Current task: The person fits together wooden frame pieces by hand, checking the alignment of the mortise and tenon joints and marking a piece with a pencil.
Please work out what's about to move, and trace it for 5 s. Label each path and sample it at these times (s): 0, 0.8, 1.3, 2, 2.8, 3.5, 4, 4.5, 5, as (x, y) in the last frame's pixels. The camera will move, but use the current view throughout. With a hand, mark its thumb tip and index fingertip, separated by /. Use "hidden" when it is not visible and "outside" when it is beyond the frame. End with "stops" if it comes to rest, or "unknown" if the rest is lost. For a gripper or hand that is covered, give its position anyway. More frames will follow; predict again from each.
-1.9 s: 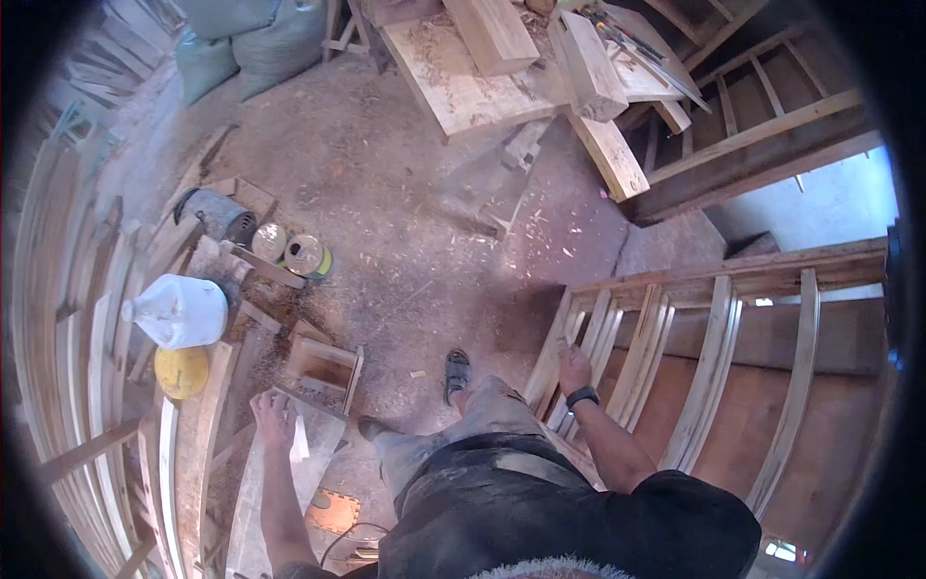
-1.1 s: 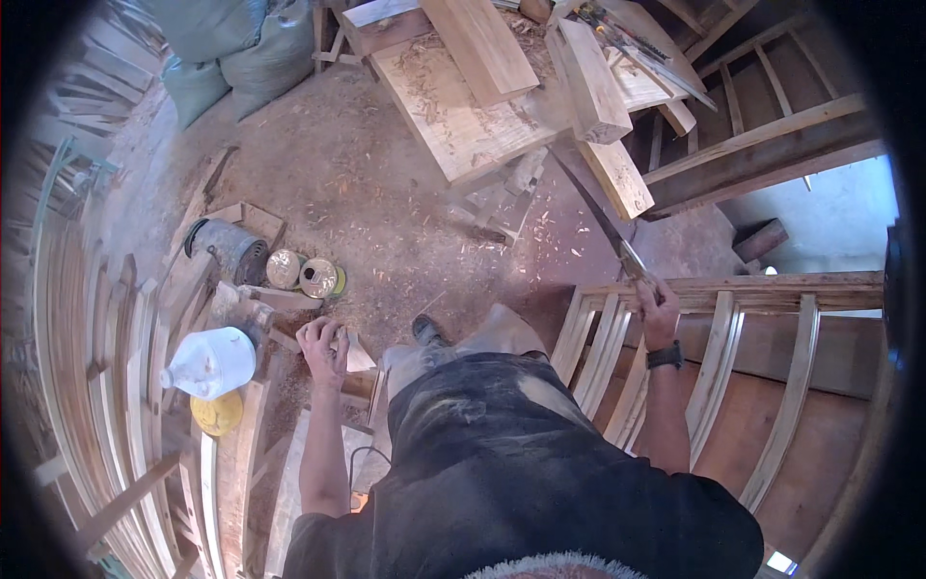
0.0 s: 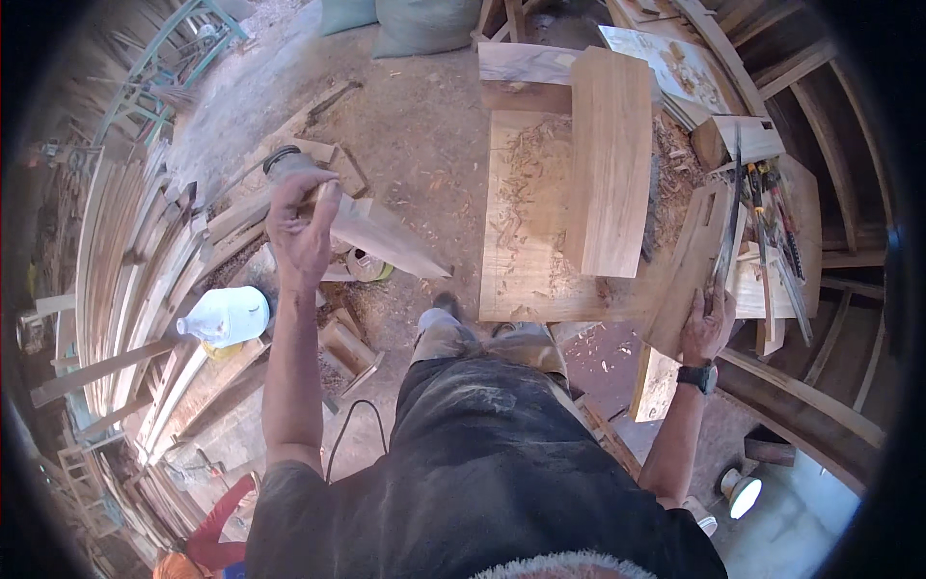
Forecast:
hand saw: (731, 224) (726, 258) stops
wooden rail with tenons: (376, 234) (487, 127) (576, 143) (685, 239) (697, 232) (681, 231) (676, 209) (669, 191) (649, 175)
mortised wooden post: (611, 162) (611, 162) (611, 162) (611, 162) (550, 180) (538, 198) (539, 206) (545, 213) (523, 206)
left hand: (334, 185)/(331, 175) outside/(524, 9) outside/(604, 0) (597, 104)/(577, 89) (543, 117)/(559, 131) (537, 144)/(546, 154) (543, 156)/(551, 164) (553, 161)/(564, 172) (525, 150)/(533, 160)
right hand: (700, 287)/(717, 271) (528, 202)/(564, 154) (590, 162)/(594, 149) (713, 235)/(712, 216) (730, 227)/(727, 206) (715, 216)/(707, 195) (706, 184)/(707, 180) (675, 162)/(686, 170) (654, 143)/(653, 136)

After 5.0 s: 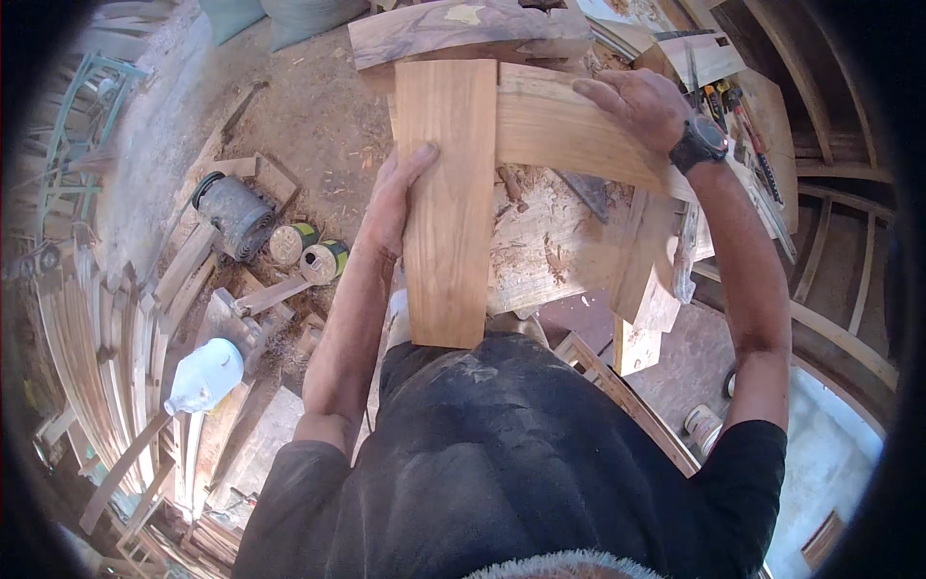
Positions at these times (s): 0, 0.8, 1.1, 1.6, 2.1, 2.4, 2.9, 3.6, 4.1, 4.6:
hand saw: (689, 224) (689, 224) (689, 224) (689, 224) (689, 224) (689, 224) (689, 224) (689, 224) (689, 224) (708, 189)
wooden rail with tenons: (590, 130) (573, 118) (565, 85) (629, 48) (647, 71) (642, 76) (646, 75) (648, 67) (672, 74) (674, 73)
mortised wooden post: (446, 200) (440, 196) (415, 179) (408, 73) (428, 85) (548, 338) (528, 213) (615, 159) (727, 201) (742, 202)
left hand: (429, 143)/(446, 143) (405, 142)/(422, 147) (372, 136)/(390, 129) (364, 88)/(366, 60) (376, 86)/(353, 31) (386, 3)/outside (534, 26)/outside (515, 4)/outside outside outside
right hand: (592, 93)/(590, 81) (535, 53)/(554, 64) (542, 22)/(537, 21) (615, 5)/(660, 4) (637, 36)/(690, 36) (646, 40)/(676, 25) (651, 29)/(691, 42) (618, 4)/(655, 7) (820, 172)/(821, 141) (682, 234)/(703, 214)

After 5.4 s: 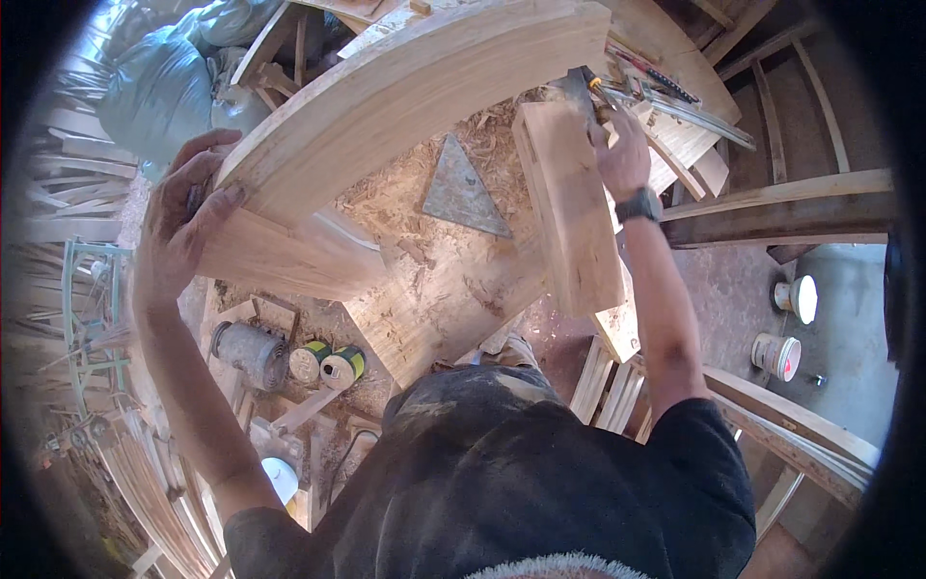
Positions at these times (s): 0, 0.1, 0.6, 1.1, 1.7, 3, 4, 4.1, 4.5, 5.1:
hand saw: (580, 98) (593, 57) stops
wooden rail with tenons: (402, 90) (403, 91) (401, 100) (403, 96) (404, 96) (452, 141) (474, 159) (476, 161) (473, 155) (475, 150)
mortised wooden post: (287, 253) (287, 253) (288, 262) (288, 260) (290, 261) (314, 266) (332, 268) (333, 267) (327, 276) (332, 277)
mortised wooden post: (567, 206) (567, 206) (564, 207) (556, 205) (621, 188) (658, 142) (671, 145) (673, 149) (666, 138) (665, 139)
left hand: (236, 184)/(241, 159) (235, 189)/(240, 163) (232, 195)/(237, 165) (225, 205)/(233, 175) (223, 211)/(222, 194) (242, 246)/(240, 196) (267, 252)/(259, 195) (267, 247)/(262, 189) (262, 256)/(262, 192) (297, 241)/(273, 160)
right hand: (594, 128)/(606, 108) (591, 153)/(604, 138) (560, 182)/(572, 147) (548, 188)/(557, 156) (642, 198)/(634, 160) (659, 192)/(664, 141) (698, 168)/(689, 122) (699, 170)/(690, 124) (688, 157)/(675, 116) (691, 151)/(676, 112)

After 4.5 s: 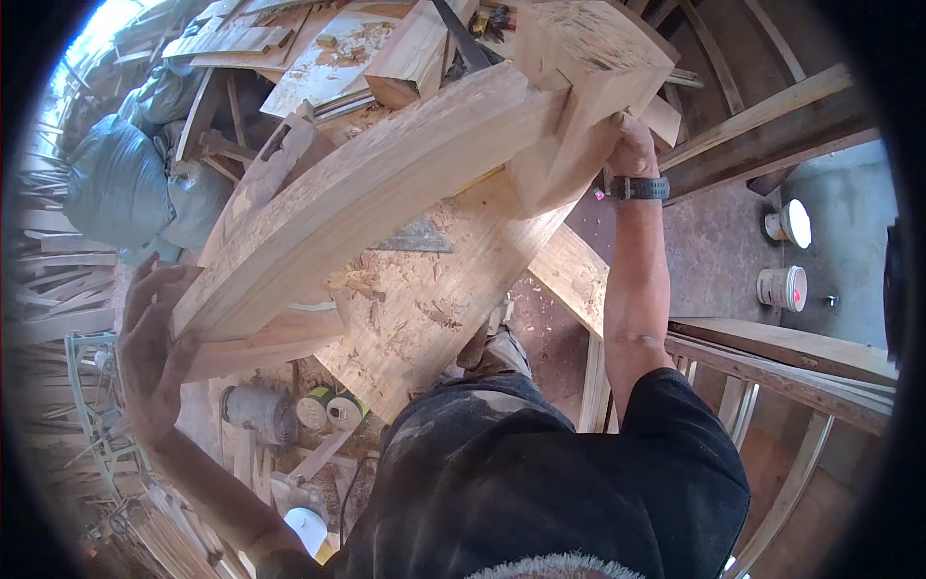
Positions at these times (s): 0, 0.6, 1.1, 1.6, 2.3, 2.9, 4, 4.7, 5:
wooden rail with tenons: (365, 188) (357, 185) (362, 179) (367, 183) (364, 177) (367, 195) (366, 201) (373, 214) (381, 226)
left hand: (194, 339)/(188, 280) (217, 320)/(188, 251) (212, 310)/(198, 264) (209, 319)/(197, 271) (208, 314)/(191, 271) (217, 325)/(197, 278) (213, 327)/(194, 283) (225, 339)/(197, 293) (231, 344)/(198, 303)
right hand: (615, 113)/(595, 75) (614, 106)/(594, 70) (619, 106)/(600, 66) (620, 105)/(601, 67) (610, 112)/(595, 74) (618, 114)/(595, 75) (618, 119)/(594, 85) (622, 128)/(600, 88) (639, 120)/(617, 69)

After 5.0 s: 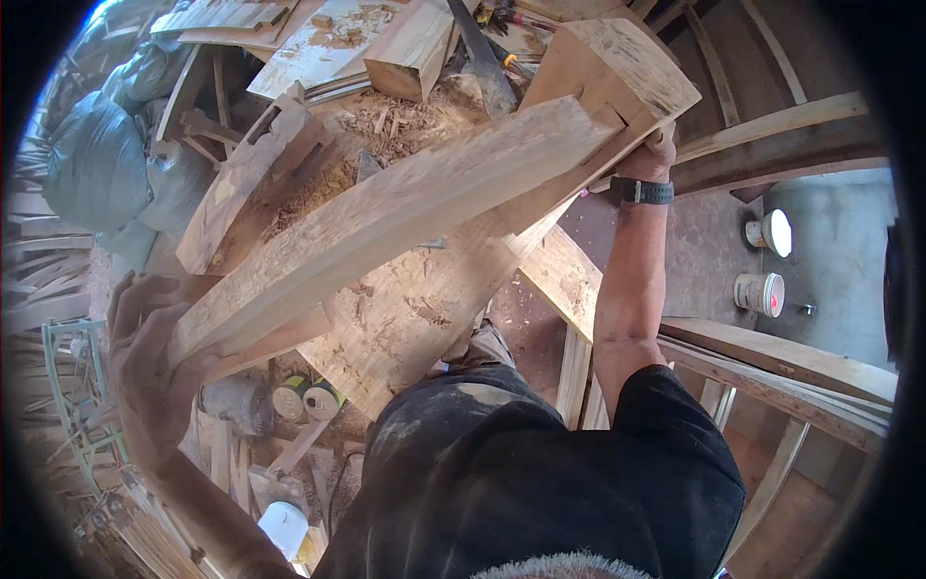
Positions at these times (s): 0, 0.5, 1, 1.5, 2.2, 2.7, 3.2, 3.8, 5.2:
wooden rail with tenons: (379, 224) (366, 224) (351, 232) (346, 176) (329, 164) (344, 158) (313, 215) (353, 193) (336, 190)
mortised wooden post: (255, 345) (250, 355) (209, 344) (198, 316) (208, 303) (219, 276) (200, 335) (218, 294) (217, 315)
mortised wooden post: (598, 119) (586, 118) (586, 120) (575, 117) (552, 108) (569, 108) (539, 126) (558, 125) (553, 122)
left hand: (218, 355)/(179, 309) (198, 347)/(163, 310) (171, 403)/(143, 349) (139, 330)/(118, 319) (134, 320)/(145, 283) (151, 298)/(159, 262) (124, 355)/(104, 283) (177, 314)/(182, 278) (190, 343)/(183, 307)
right hand: (649, 131)/(628, 76) (642, 124)/(632, 85) (658, 119)/(640, 84) (618, 85)/(605, 63) (591, 73)/(574, 46) (609, 66)/(586, 58) (639, 51)/outside (622, 95)/(601, 63) (573, 112)/(559, 70)

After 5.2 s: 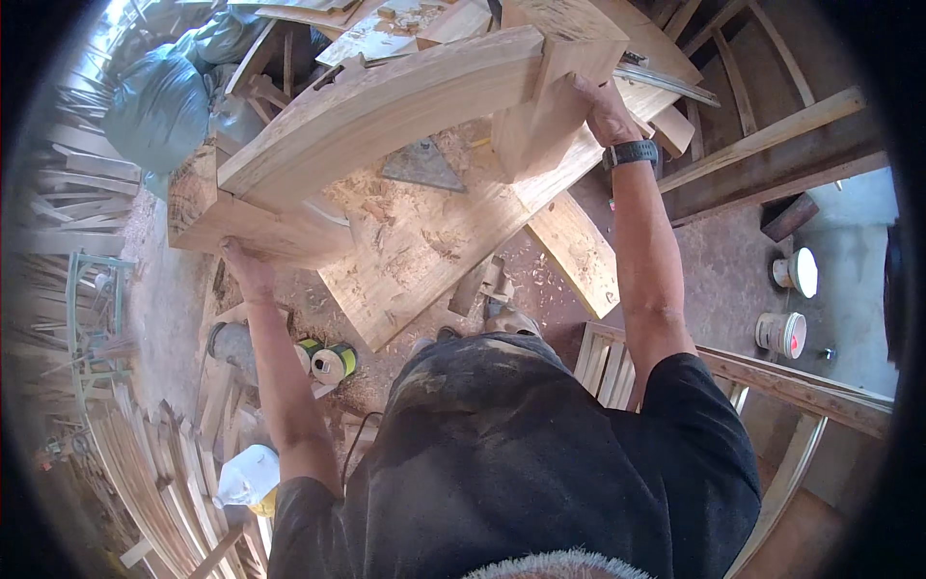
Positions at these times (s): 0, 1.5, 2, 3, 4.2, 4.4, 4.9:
wooden rail with tenons: (379, 113) (370, 115) (354, 119) (370, 111) (380, 109) (380, 110) (408, 92)
mortised wooden post: (253, 220) (251, 225) (243, 231) (251, 212) (250, 212) (253, 215) (272, 215)
left hand: (223, 231)/(224, 210) (144, 229)/(175, 175) (148, 231)/(178, 183) (145, 239)/(182, 175) (142, 235)/(184, 170) (159, 235)/(187, 181) (202, 234)/(228, 191)
right hand: (568, 70)/(564, 48) (609, 3)/(560, 4) (621, 6)/outside outside outside outside (621, 38)/(594, 35)

